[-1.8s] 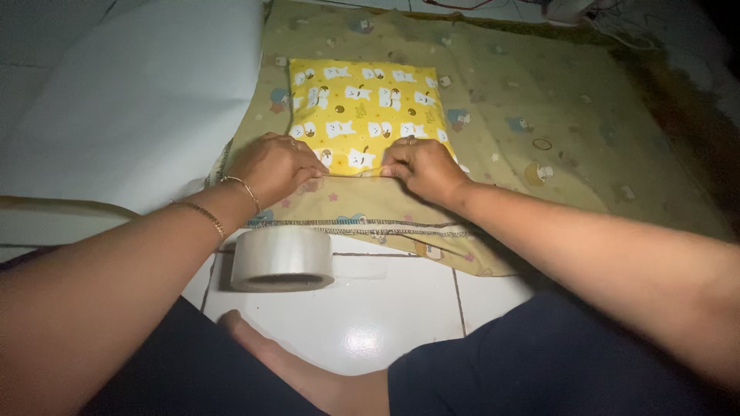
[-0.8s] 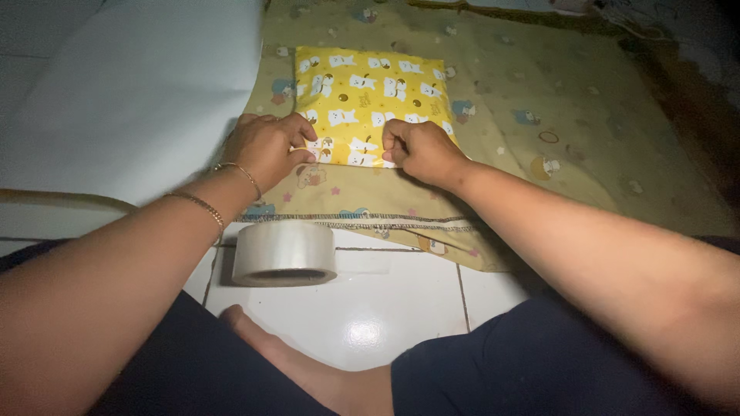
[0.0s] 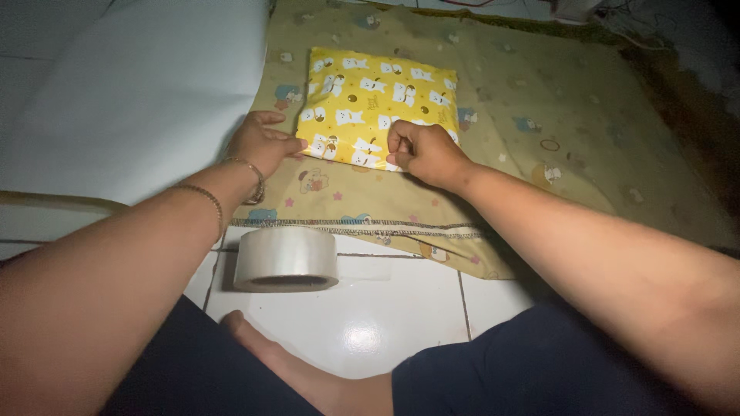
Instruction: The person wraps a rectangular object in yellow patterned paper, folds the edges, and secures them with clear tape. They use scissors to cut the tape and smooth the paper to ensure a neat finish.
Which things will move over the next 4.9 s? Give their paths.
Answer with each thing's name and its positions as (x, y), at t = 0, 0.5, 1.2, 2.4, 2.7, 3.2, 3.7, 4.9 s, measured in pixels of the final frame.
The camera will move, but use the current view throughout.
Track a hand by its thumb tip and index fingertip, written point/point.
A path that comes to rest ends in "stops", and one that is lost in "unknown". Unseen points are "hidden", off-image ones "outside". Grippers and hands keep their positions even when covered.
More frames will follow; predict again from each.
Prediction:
left hand: (303, 143)/(282, 118) (303, 143)/(287, 111) (300, 138)/(309, 98) (312, 161)/(307, 153) (312, 164)/(300, 155) (311, 160)/(316, 148) (320, 169)/(358, 159) (314, 168)/(354, 161)
right hand: (390, 160)/(399, 155) (392, 156)/(401, 153) (446, 188)/(449, 167) (447, 173)/(452, 171) (447, 173)/(453, 172) (446, 175)/(452, 168) (446, 181)/(396, 169) (433, 184)/(382, 165)

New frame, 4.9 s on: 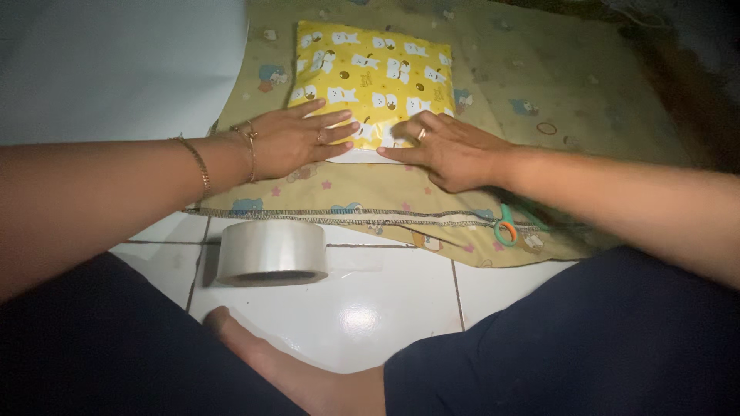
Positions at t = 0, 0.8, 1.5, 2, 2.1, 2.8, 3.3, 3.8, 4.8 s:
left hand: (307, 154)/(349, 147) (311, 151)/(344, 145) (315, 145)/(326, 136) (305, 126)/(305, 125) (307, 126)/(306, 123) (299, 127)/(298, 108) (298, 125)/(293, 100) (300, 122)/(287, 91) (296, 122)/(295, 110)
right hand: (430, 170)/(377, 150) (415, 175)/(388, 151) (431, 157)/(432, 151) (435, 168)/(439, 152) (439, 167)/(437, 150) (445, 153)/(441, 137) (446, 149)/(453, 143) (444, 142)/(452, 138) (455, 133)/(454, 143)

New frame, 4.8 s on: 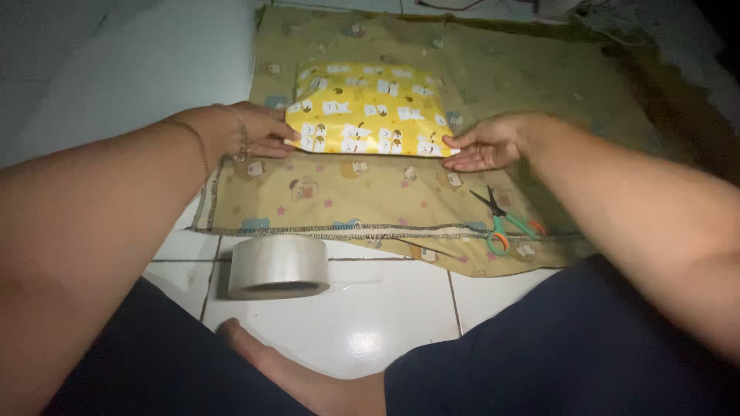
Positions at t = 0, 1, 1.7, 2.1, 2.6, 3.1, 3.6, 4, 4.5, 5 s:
yellow patterned wrapped package: (369, 111) (375, 83) (368, 66) (360, 65) (360, 66) (362, 79) (366, 76) (368, 71) (368, 69) (367, 47)
left hand: (296, 138)/(295, 126) outside/(290, 6) outside/(279, 7) outside outside (364, 7)/(355, 2) (364, 3)/(342, 5) outside/(319, 2) outside outside
right hand: (450, 142)/(449, 151) (502, 37)/(485, 30) outside/(475, 3) outside (389, 2)/(411, 6) (391, 8)/outside (389, 0)/(404, 4) (441, 12)/(451, 13) (468, 18)/(473, 16) outside

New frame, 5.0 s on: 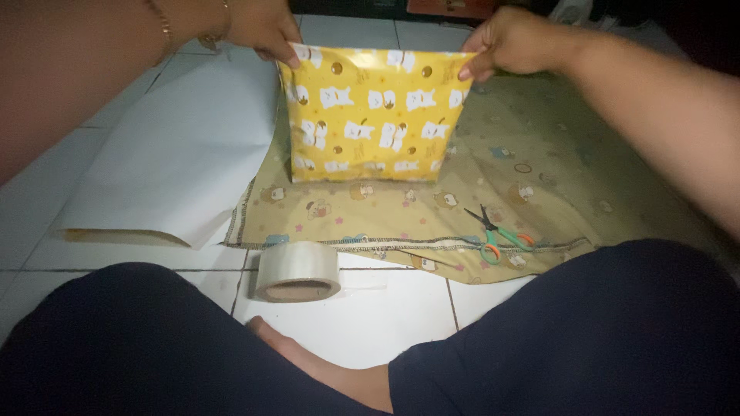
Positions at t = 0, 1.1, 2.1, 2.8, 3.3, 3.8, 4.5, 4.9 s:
yellow patterned wrapped package: (372, 116) (361, 190) (362, 189) (363, 195) (369, 197) (364, 199) (362, 194) (362, 193)
left hand: (298, 62)/(292, 57) (298, 244)/(312, 226) (314, 255)/(337, 228) (320, 256)/(319, 250) (377, 253)/(379, 233) (421, 262)/(432, 253) (428, 245)/(427, 245) (428, 242)/(429, 245)
right hand: (464, 75)/(463, 66) (443, 239)/(430, 224) (404, 252)/(403, 229) (429, 251)/(431, 233) (454, 252)/(453, 238) (464, 254)/(451, 242) (451, 259)/(446, 246) (447, 246)/(449, 242)

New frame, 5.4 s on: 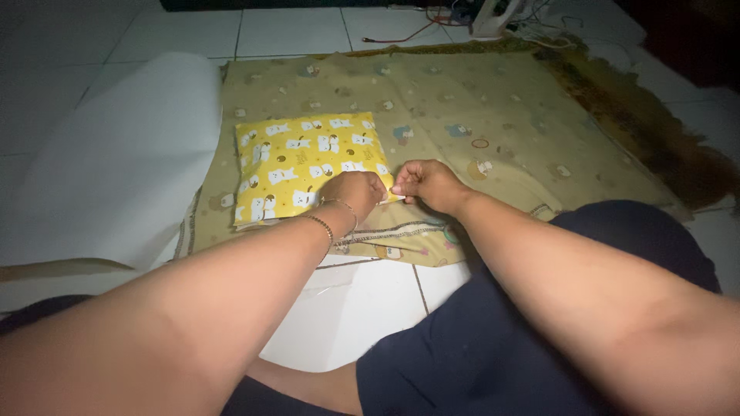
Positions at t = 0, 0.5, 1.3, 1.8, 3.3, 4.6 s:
left hand: (380, 194)/(381, 198) (380, 190)/(378, 193) (382, 188)/(380, 191) (382, 192)/(379, 192) (382, 193)/(383, 192) (225, 234)/(236, 218)

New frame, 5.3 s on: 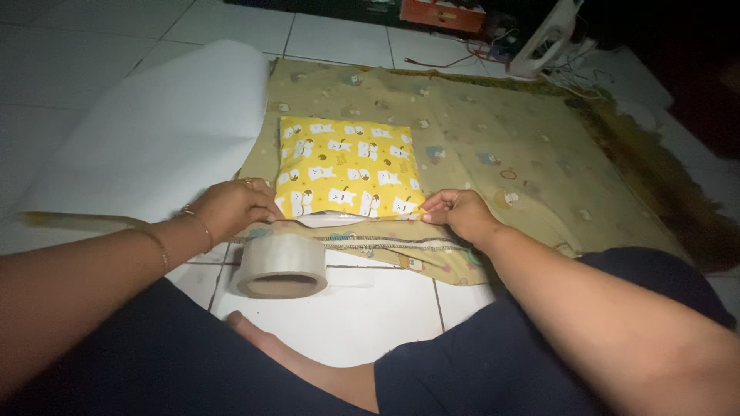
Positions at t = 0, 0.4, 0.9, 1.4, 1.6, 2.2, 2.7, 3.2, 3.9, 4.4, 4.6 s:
yellow patterned wrapped package: (349, 169) (347, 167) (347, 168) (348, 167) (351, 155) (402, 140) (405, 156) stops
left hand: (272, 220)/(278, 218) (275, 211)/(280, 216) (276, 217)/(276, 205) (273, 215)/(273, 212) (276, 181)/(275, 177) (308, 55)/(313, 59) (306, 84)/(311, 74) (301, 83)/(310, 79) (305, 79)/(317, 78) (309, 84)/(303, 93) (318, 115)/(306, 105)
right hand: (424, 219)/(424, 211) (424, 214)/(421, 210) (422, 212)/(420, 209) (421, 210)/(422, 208) (436, 181)/(434, 182) (518, 73)/(511, 77) (524, 90)/(512, 94) stops

